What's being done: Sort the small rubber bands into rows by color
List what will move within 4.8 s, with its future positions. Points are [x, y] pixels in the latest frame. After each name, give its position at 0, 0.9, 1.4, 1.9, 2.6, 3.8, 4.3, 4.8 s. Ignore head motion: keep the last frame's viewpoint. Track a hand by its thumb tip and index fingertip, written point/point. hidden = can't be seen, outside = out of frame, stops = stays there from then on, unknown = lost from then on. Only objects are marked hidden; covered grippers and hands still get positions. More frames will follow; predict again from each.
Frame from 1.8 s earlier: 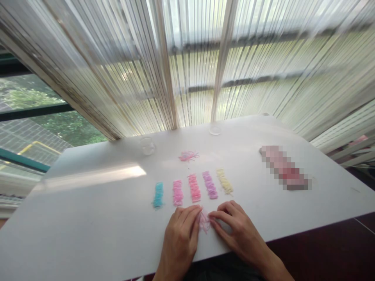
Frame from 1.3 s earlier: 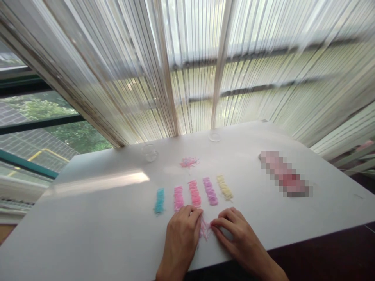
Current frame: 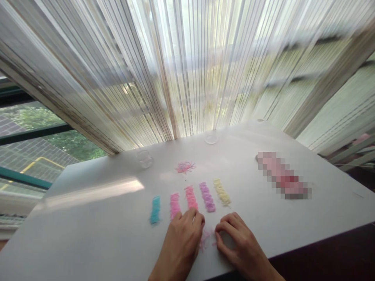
pink rubber band: hidden hidden [205, 235] [183, 220] [173, 215] hidden hidden hidden
left hand: [197, 222]/[202, 227] [168, 220]/[173, 216] [199, 239]/[204, 235] [177, 225]/[181, 220] [169, 217]/[171, 212] [201, 236]/[205, 232] stops
right hand: [220, 231]/[216, 235] [218, 229]/[213, 233] [213, 237]/[209, 241] [212, 232]/[210, 236] [214, 232]/[210, 236] [211, 236]/[208, 234] [213, 232]/[211, 232] [214, 231]/[212, 233]

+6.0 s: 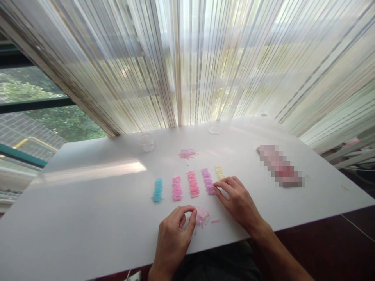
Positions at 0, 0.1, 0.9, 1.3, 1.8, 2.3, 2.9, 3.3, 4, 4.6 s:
yellow rubber band: hidden hidden [199, 208] [199, 208] [228, 191] [227, 190] hidden hidden hidden hidden
coral pink rubber band: hidden hidden hidden hidden hidden hidden [199, 210] [202, 206] [195, 195] [194, 196]
left hand: [194, 211]/[195, 211] [194, 210]/[195, 211] [196, 211]/[196, 210] [195, 211]/[195, 210] [196, 215]/[196, 211] [184, 214]/[184, 209] [192, 215]/[197, 209] [196, 212]/[202, 205] [189, 198]/[193, 194] [186, 198]/[187, 194]
right hand: [215, 187]/[212, 186] [215, 187]/[212, 185] [216, 189]/[212, 187] [204, 209]/[201, 209] [233, 193]/[230, 192] [234, 196]/[230, 195] [209, 213]/[205, 215] [210, 212]/[207, 214] [211, 211]/[207, 210] [213, 210]/[209, 211]

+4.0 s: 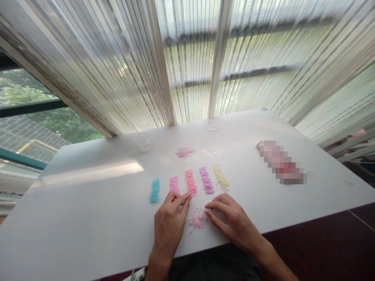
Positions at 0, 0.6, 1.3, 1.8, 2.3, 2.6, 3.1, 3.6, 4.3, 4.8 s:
pink rubber band: hidden hidden hidden hidden hidden hidden [200, 213] [178, 204] [175, 202] [175, 202]
left hand: [187, 198]/[191, 194] [184, 199]/[185, 194] [190, 194]/[189, 190] [188, 192]/[189, 190] [186, 194]/[188, 190] [187, 203]/[189, 201] [195, 218]/[199, 216] [177, 208]/[179, 202] [168, 201]/[169, 197] [170, 196]/[172, 191]
right hand: [209, 210]/[205, 210] [211, 209]/[207, 211] [212, 209]/[207, 211] [212, 209]/[207, 210] [212, 208]/[207, 210] [211, 213]/[206, 212] [208, 216]/[204, 217] [209, 214]/[205, 215] [193, 211]/[191, 210] [181, 205]/[181, 213]

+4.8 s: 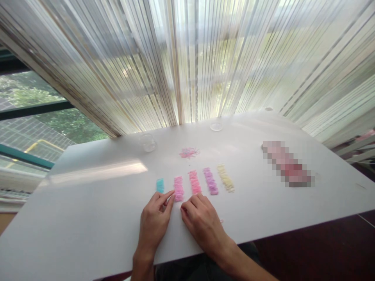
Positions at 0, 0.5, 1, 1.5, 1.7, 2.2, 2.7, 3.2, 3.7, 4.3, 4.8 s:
coral pink rubber band: [182, 207] [197, 188] hidden hidden hidden hidden hidden hidden hidden hidden hidden
yellow rubber band: hidden hidden hidden hidden [192, 220] [198, 209] [230, 189] hidden hidden hidden hidden
yellow rubber band: hidden hidden hidden hidden hidden hidden hidden hidden [210, 212] [207, 209] [230, 186]
left hand: [174, 197]/[176, 191] [180, 209]/[182, 200] [194, 228]/[196, 220] [188, 229]/[190, 222] [187, 223]/[190, 221] [194, 209]/[196, 210] [226, 191]/[227, 190] [186, 223]/[189, 218] stops
right hand: [185, 206]/[185, 213] [203, 189]/[200, 193] [217, 213]/[210, 212] [220, 222]/[213, 223] [221, 221]/[215, 223] [226, 217]/[220, 218] [253, 201]/[250, 200] [218, 213]/[213, 214] [212, 212]/[212, 218] [210, 210]/[209, 215] [234, 186]/[231, 190]

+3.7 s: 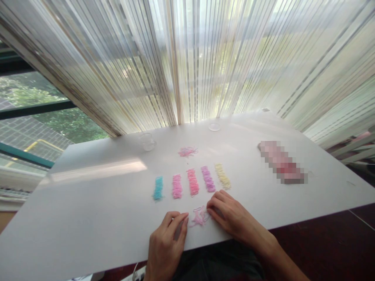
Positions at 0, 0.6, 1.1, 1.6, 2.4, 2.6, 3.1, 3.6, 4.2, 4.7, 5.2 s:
yellow rubber band: [206, 208] [204, 206] [226, 184] hidden hidden hidden hidden hidden hidden hidden hidden
pink rubber band: hidden hidden hidden hidden [198, 209] [200, 210] [197, 209] [174, 200] [176, 197] [177, 197] hidden
left hand: [185, 220]/[188, 215] [186, 218]/[189, 213] [185, 219]/[189, 215] [191, 216]/[193, 214] [193, 216]/[195, 212] [194, 216]/[198, 210] [193, 213]/[197, 212] [170, 203]/[171, 202] [174, 200]/[174, 198] [173, 203]/[173, 198] [190, 215]/[196, 213]
right hand: [209, 209]/[209, 214] [206, 207]/[206, 212] [230, 183]/[227, 187] [215, 208]/[209, 209] [212, 208]/[208, 211] [207, 211]/[204, 214] [203, 209]/[198, 211] [214, 205]/[208, 205] [214, 205]/[208, 207] [214, 207]/[208, 208] [206, 220]/[201, 220]

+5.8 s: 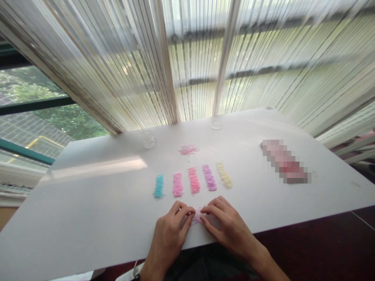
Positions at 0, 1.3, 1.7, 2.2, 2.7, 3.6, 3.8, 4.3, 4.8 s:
coral pink rubber band: [197, 212] [173, 195] [176, 193] [194, 194] [175, 196] [195, 193] stops
pink rubber band: hidden hidden hidden hidden hidden [206, 203] [207, 203] [199, 205] [188, 201]
left hand: [190, 214]/[195, 214] [170, 198]/[170, 199] [171, 197]/[173, 197] [189, 197]/[192, 196] [172, 199]/[172, 199] [191, 195]/[194, 193] [189, 196]/[192, 193] [195, 209]/[198, 206] [184, 204]/[187, 201]
right hand: [204, 215]/[199, 215] [209, 205]/[206, 208] [209, 207]/[204, 210] [211, 204]/[207, 206] [212, 203]/[208, 205] [212, 203]/[208, 205] [212, 202]/[209, 204] [207, 204]/[203, 206] [208, 205]/[201, 203]

